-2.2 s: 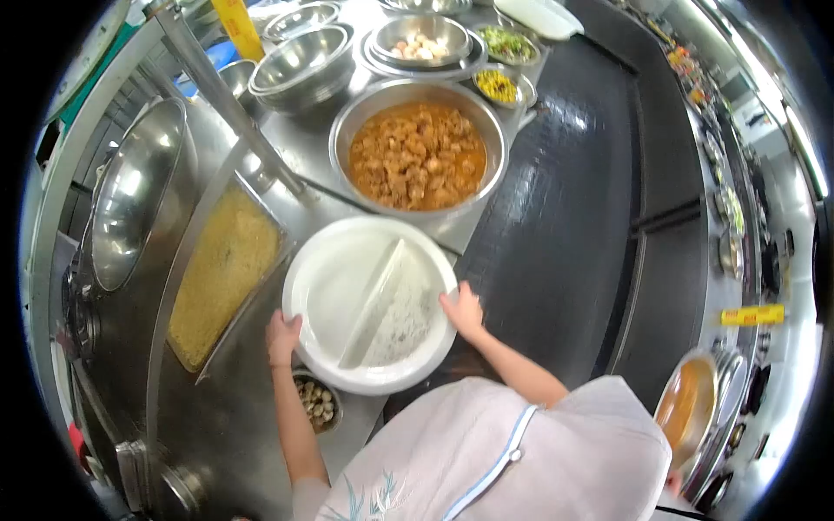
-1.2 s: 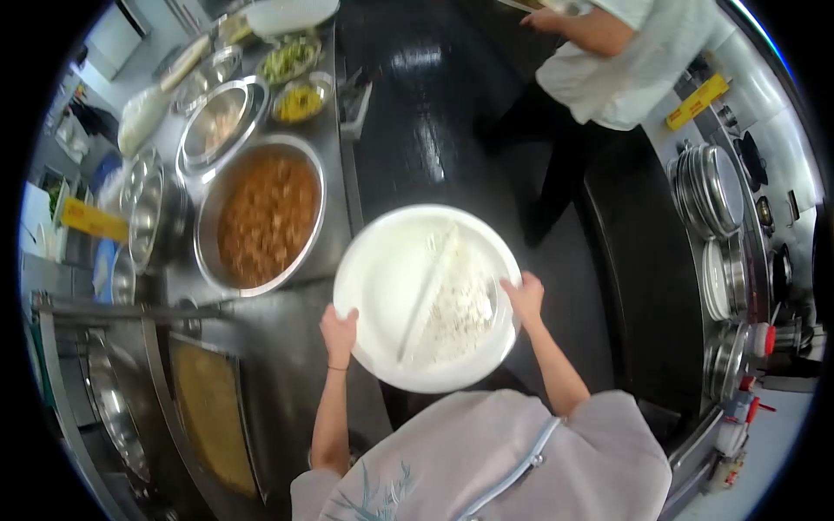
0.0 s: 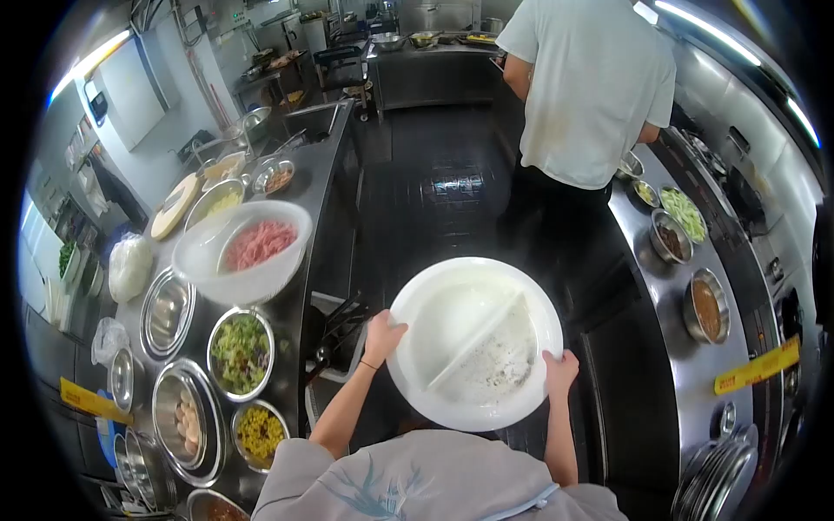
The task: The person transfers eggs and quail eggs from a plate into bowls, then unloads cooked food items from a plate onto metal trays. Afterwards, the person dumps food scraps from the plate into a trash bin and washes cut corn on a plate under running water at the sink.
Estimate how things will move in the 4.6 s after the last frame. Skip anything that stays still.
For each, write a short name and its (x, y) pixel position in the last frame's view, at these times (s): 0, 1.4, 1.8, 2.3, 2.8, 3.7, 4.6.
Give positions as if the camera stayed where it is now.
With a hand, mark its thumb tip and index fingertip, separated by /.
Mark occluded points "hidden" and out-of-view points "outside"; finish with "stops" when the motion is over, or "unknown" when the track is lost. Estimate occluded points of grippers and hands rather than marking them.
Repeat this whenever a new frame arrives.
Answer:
empty white divided plate: (474, 343) (403, 86) (386, 72) (347, 64) (322, 42) (324, 49) (318, 41)
left hand: (405, 324)/(394, 319) (374, 92)/(369, 96) (361, 84)/(357, 87) (326, 76)/(324, 78) (300, 53)/(298, 55) (315, 49)/(315, 51) (307, 44)/(311, 45)
right hand: (547, 352)/(556, 358) (438, 87)/(442, 89) (412, 69)/(416, 70) (365, 62)/(368, 63) (339, 41)/(341, 42) (338, 51)/(343, 53) (279, 79)/(281, 79)

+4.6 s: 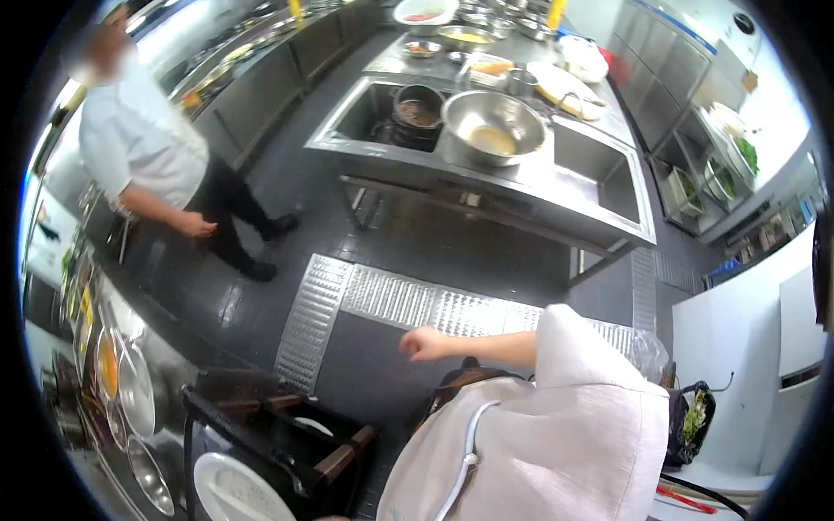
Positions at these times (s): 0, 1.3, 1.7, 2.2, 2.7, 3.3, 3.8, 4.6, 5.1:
large steel bowl with sauce residue: (494, 126) (491, 142) (471, 140) (406, 134) (354, 120) (355, 114) (357, 118) (368, 120) (369, 123)
curved steel faucet: (465, 68) (465, 68) (465, 68) (465, 68) (465, 68) (465, 68) (465, 68) (465, 68) (465, 85)
left hand: outside/(277, 520) (445, 140)/(444, 144) (428, 131)/(426, 130) (358, 119)/(358, 119) (328, 87)/(324, 87) (330, 87)/(326, 85) (337, 79)/(332, 77) (372, 83)/(359, 80) (452, 112)/(453, 116)
right hand: (415, 358)/(405, 348) (566, 158)/(554, 159) (548, 147)/(537, 150) (480, 130)/(466, 137) (411, 127)/(402, 138) (459, 106)/(452, 110) (463, 102)/(455, 106) (458, 111)/(452, 111) (471, 113)/(469, 117)

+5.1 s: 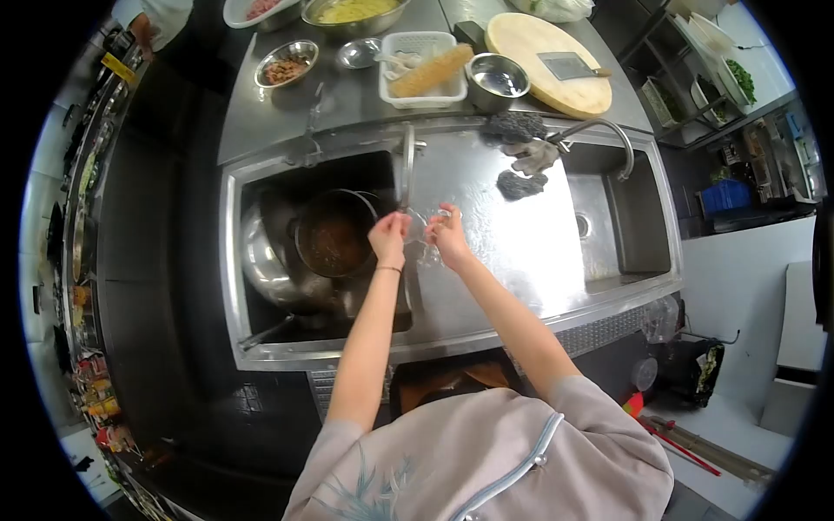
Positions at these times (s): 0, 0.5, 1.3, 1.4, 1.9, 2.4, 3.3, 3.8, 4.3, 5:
white divided plate of cut corn: hidden hidden hidden hidden hidden hidden (408, 505) (406, 511) (432, 503) (464, 488)
left hand: (399, 211)/(402, 213) (400, 197)/(408, 213) (470, 517)/(470, 518) (517, 519)/(517, 520) (583, 470)/(586, 466) outside outside outside outside (500, 520)/(502, 520)
right hand: (437, 212)/(433, 214) (491, 169)/(491, 149) (403, 402)/(385, 384) (407, 448)/(388, 440) outside outside outside (441, 519)/(438, 518) outside outside

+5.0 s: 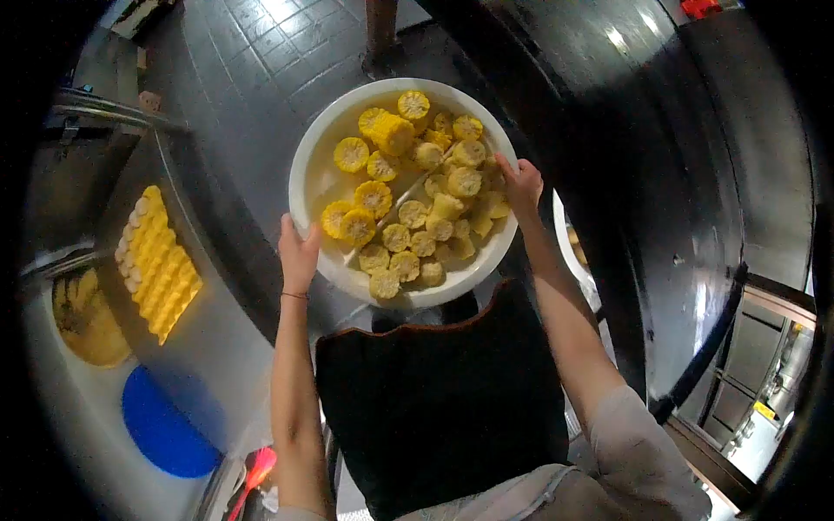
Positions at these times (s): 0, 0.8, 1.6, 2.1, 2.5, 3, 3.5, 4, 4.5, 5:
white divided plate of cut corn: (404, 193) (427, 381) (429, 414) outside outside outside hidden hidden hidden hidden
left hand: (315, 219)/(306, 213) (366, 494)/(344, 480) outside unknown
right hand: (496, 154)/(502, 172) (561, 408)/(569, 404) outside unknown

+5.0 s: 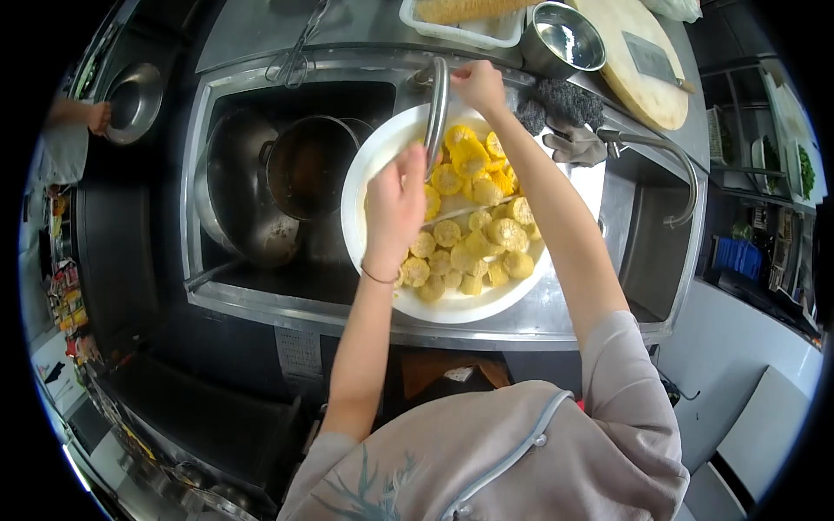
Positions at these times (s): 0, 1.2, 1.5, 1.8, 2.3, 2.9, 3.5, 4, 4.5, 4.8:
white divided plate of root vegetables: (343, 445) (343, 445) (343, 445) (345, 443) (348, 440) (351, 436) (330, 438) (354, 437) (372, 438) (401, 443)
left hand: (420, 148)/(430, 155) (419, 494)/(418, 489) outside (525, 516)/(525, 513) (474, 515)/(474, 511) (395, 493)/(395, 493) (389, 492)/(388, 489) (392, 482)/(394, 480) (403, 489)/(403, 489) (426, 497)/(425, 497)
right hand: (439, 82)/(458, 81) (431, 414)/(427, 399) (448, 492)/(436, 487) outside/(413, 520) (402, 505)/(400, 501) (368, 474)/(371, 472) (367, 473)/(368, 468) (400, 487)/(403, 486) (362, 471)/(358, 465) (378, 476)/(372, 469)

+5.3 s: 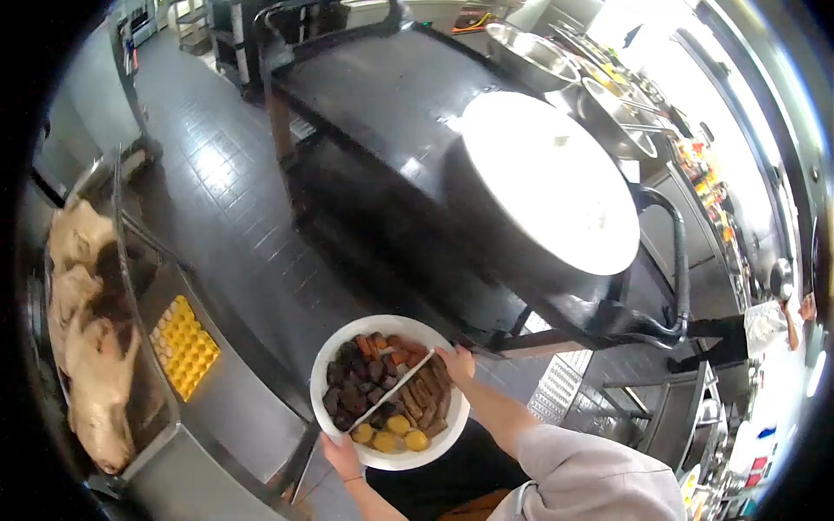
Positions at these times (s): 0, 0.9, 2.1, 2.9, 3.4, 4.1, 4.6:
white divided plate of root vegetables: (390, 391) (402, 438) (394, 44) outside outside outside outside
left hand: (345, 435)/(330, 428) outside (310, 65)/(300, 67) outside outside outside outside
right hand: (437, 346)/(456, 347) (454, 313)/(468, 313) (470, 83)/(481, 103) outside/(453, 4) outside (527, 10)/(528, 15) (550, 24)/(550, 28)

